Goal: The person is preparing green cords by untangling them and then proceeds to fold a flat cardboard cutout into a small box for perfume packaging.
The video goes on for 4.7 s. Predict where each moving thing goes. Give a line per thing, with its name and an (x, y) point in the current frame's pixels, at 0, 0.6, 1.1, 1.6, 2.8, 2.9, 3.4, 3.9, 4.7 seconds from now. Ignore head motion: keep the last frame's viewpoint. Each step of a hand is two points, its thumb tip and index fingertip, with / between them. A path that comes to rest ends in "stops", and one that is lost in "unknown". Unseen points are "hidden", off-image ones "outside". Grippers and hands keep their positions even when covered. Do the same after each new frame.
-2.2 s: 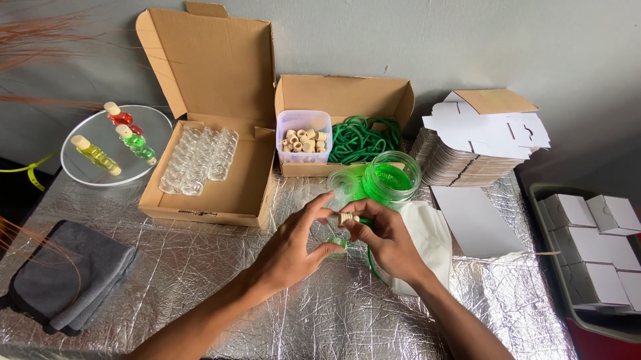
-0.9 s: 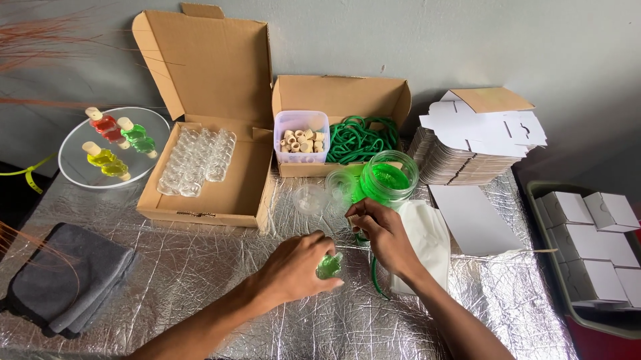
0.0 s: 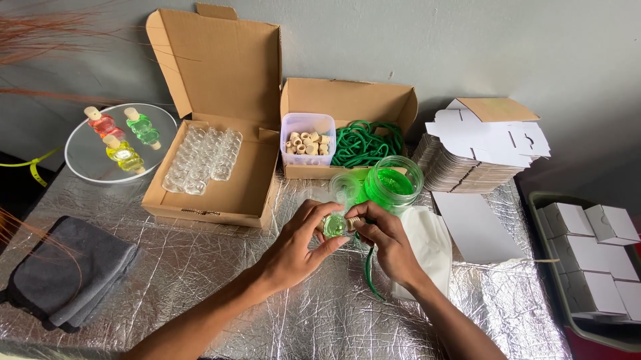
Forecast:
left hand: (340, 240)/(342, 207) (333, 228)/(331, 191) (328, 220)/(318, 194) (336, 233)/(320, 199) (342, 242)/(336, 213) (340, 242)/(337, 216) (336, 231)/(330, 206) (349, 245)/(331, 194) (331, 217)/(336, 241)
right hand: (359, 224)/(347, 220) (356, 221)/(348, 213) (348, 220)/(343, 207) (350, 219)/(345, 205) (352, 217)/(345, 224) (353, 211)/(349, 237) (342, 229)/(344, 213) (352, 214)/(346, 226) (347, 214)/(346, 224)

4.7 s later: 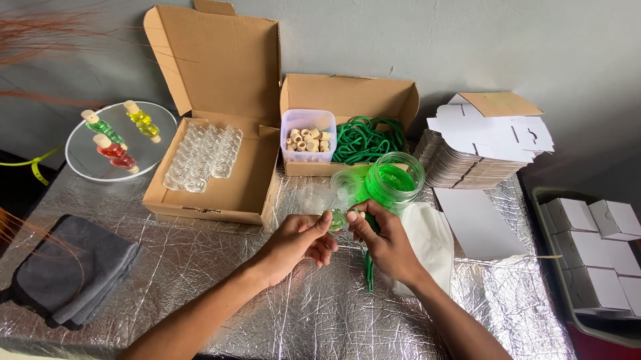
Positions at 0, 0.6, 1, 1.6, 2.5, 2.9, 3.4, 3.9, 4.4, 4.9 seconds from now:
wooden cap with green cord: (352, 216) (351, 218) (350, 228) (352, 221) (350, 227) (352, 231) (352, 224) (352, 221) (354, 229) (354, 228)
left hand: (331, 215)/(336, 239) (335, 223)/(334, 205) (329, 217)/(337, 229) (341, 231)/(334, 201) (337, 229)/(343, 237) (337, 240)/(338, 227) (341, 232)/(344, 228) (332, 213)/(338, 234) (332, 225)/(338, 240) (338, 234)/(343, 228)
right hand: (347, 212)/(346, 222) (352, 213)/(347, 236) (343, 224)/(348, 240) (347, 215)/(348, 244) (347, 222)/(356, 249) (347, 223)/(364, 255) (345, 217)/(353, 250) (344, 219)/(344, 232) (342, 231)/(353, 248) (354, 215)/(356, 238)

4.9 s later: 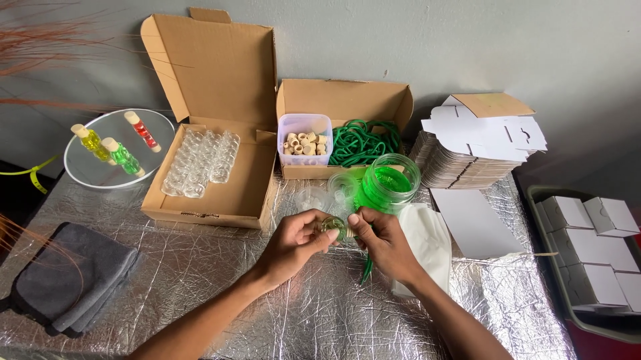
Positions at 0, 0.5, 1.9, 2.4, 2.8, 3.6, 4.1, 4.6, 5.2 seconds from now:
small glass bottle of green perfume: (334, 227) (329, 226) (339, 243) (326, 267) (323, 264) (318, 235) (318, 235) (316, 241) (338, 234)
wooden cap with green cord: (352, 229) (347, 225) (346, 231) (331, 255) (329, 254) (323, 222) (322, 227) (319, 235) (331, 223)
left hand: (335, 235)/(341, 230) (329, 224)/(334, 227) (346, 251)/(350, 243) (338, 247)/(346, 243) (337, 247)/(339, 243) (326, 220)/(327, 218) (308, 214)/(322, 210) (319, 220)/(308, 237) (316, 213)/(308, 225)
right hand: (351, 217)/(354, 239) (337, 229)/(339, 220) (349, 223)/(344, 222) (344, 224)/(340, 226) (340, 225)/(334, 227) (353, 236)/(345, 195) (341, 233)/(335, 217) (320, 265)/(327, 243) (329, 243)/(325, 231)

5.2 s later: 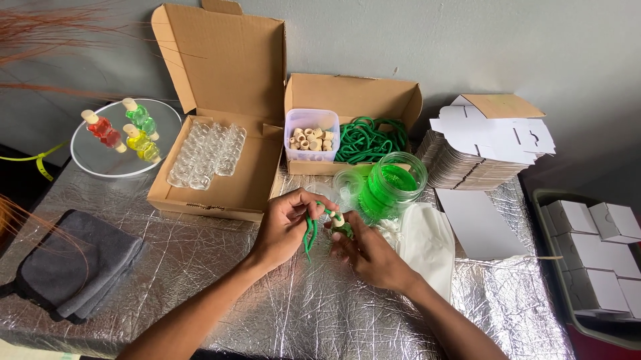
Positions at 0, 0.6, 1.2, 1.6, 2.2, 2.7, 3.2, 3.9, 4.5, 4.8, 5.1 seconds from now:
small glass bottle of green perfume: (344, 230) (346, 226) (349, 219) (347, 219) (351, 219) (351, 219) (351, 219) (351, 219) hidden hidden hidden
wooden cap with green cord: (338, 219) (346, 214) (354, 208) stops
flat brown and white cardboard box cutout: (492, 133) (492, 133) (492, 133) (492, 133) (492, 133) (492, 133) (492, 133) (497, 160) (344, 211) (342, 213) (336, 211)
left hand: (324, 208)/(316, 220) (314, 226)/(328, 239) (306, 217)/(320, 219) (307, 222)/(318, 220) (326, 233)/(342, 238) (348, 255)/(360, 256) (346, 252)/(358, 253) (357, 242)/(360, 219) (343, 232)/(328, 215) (336, 224)/(344, 220) (331, 217)/(328, 227)
right hand: (335, 238)/(331, 227) (348, 229)/(345, 213) (356, 222)/(355, 206) (354, 224)/(351, 208) (417, 204)/(399, 197) (488, 180)/(518, 151) (501, 158)/(493, 149) (573, 196)/(549, 182) (374, 219)/(382, 219) (369, 221)/(384, 238) (380, 225)/(374, 259)

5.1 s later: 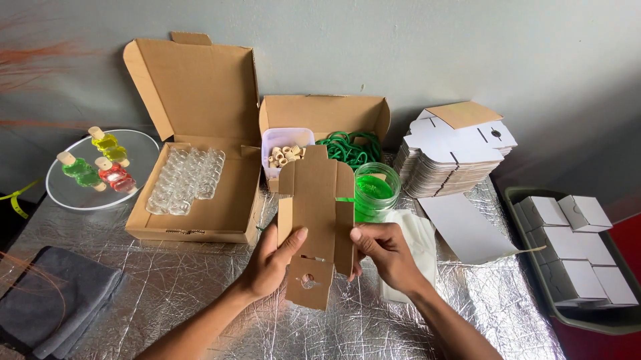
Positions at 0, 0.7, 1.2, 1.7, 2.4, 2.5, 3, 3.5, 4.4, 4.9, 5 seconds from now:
flat brown and white cardboard box cutout: (314, 224) (331, 237) (321, 242) (321, 218) (326, 218) (327, 219) (325, 221) (323, 221) (325, 226) (315, 217) (315, 213)
left hand: (305, 230)/(304, 240) (303, 248)/(338, 230) (327, 258)/(312, 243) (294, 228)/(290, 198) (291, 229)/(303, 223) (292, 229)/(303, 224) (288, 226)/(300, 215) (284, 224)/(297, 223) (280, 226)/(285, 202) (271, 219)/(271, 197) (272, 220)/(273, 197)
right hand: (351, 233)/(349, 267) (338, 240)/(340, 257) (350, 256)/(354, 263) (347, 228)/(339, 228) (353, 223)/(355, 202) (353, 223)/(353, 205) (360, 227)/(356, 226) (346, 235)/(344, 230) (335, 249)/(335, 243) (330, 253)/(347, 230) (338, 238)/(353, 228)

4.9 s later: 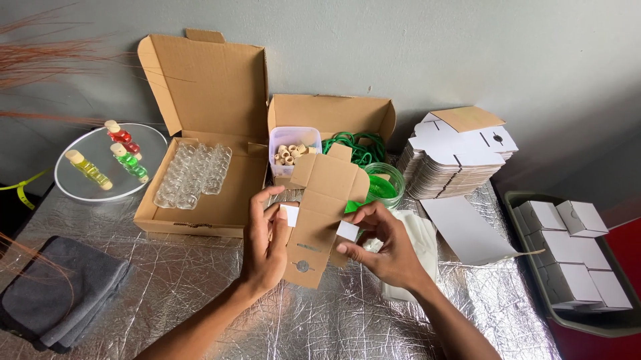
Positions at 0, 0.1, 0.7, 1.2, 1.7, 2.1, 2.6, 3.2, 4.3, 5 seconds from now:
flat brown and white cardboard box cutout: (322, 214) (322, 210) (348, 224) (334, 216) (333, 230) (327, 240) (328, 257) (318, 256) (318, 263) (331, 236)
left hand: (283, 212)/(283, 192) (285, 213)/(285, 191) (318, 252)/(317, 226) (312, 234)/(300, 219) (306, 209)/(303, 198) (302, 217)/(305, 191) (319, 236)/(313, 194) (309, 228)/(311, 200) (326, 232)/(304, 242) (332, 248)/(328, 236)
right hand: (339, 248)/(355, 225) (347, 233)/(361, 224) (371, 213)/(366, 199) (368, 209)/(359, 218) (350, 225)/(352, 209) (368, 211)/(365, 228) (360, 225)/(372, 251) (372, 229)/(365, 257) (342, 236)/(336, 246) (345, 235)/(342, 220)

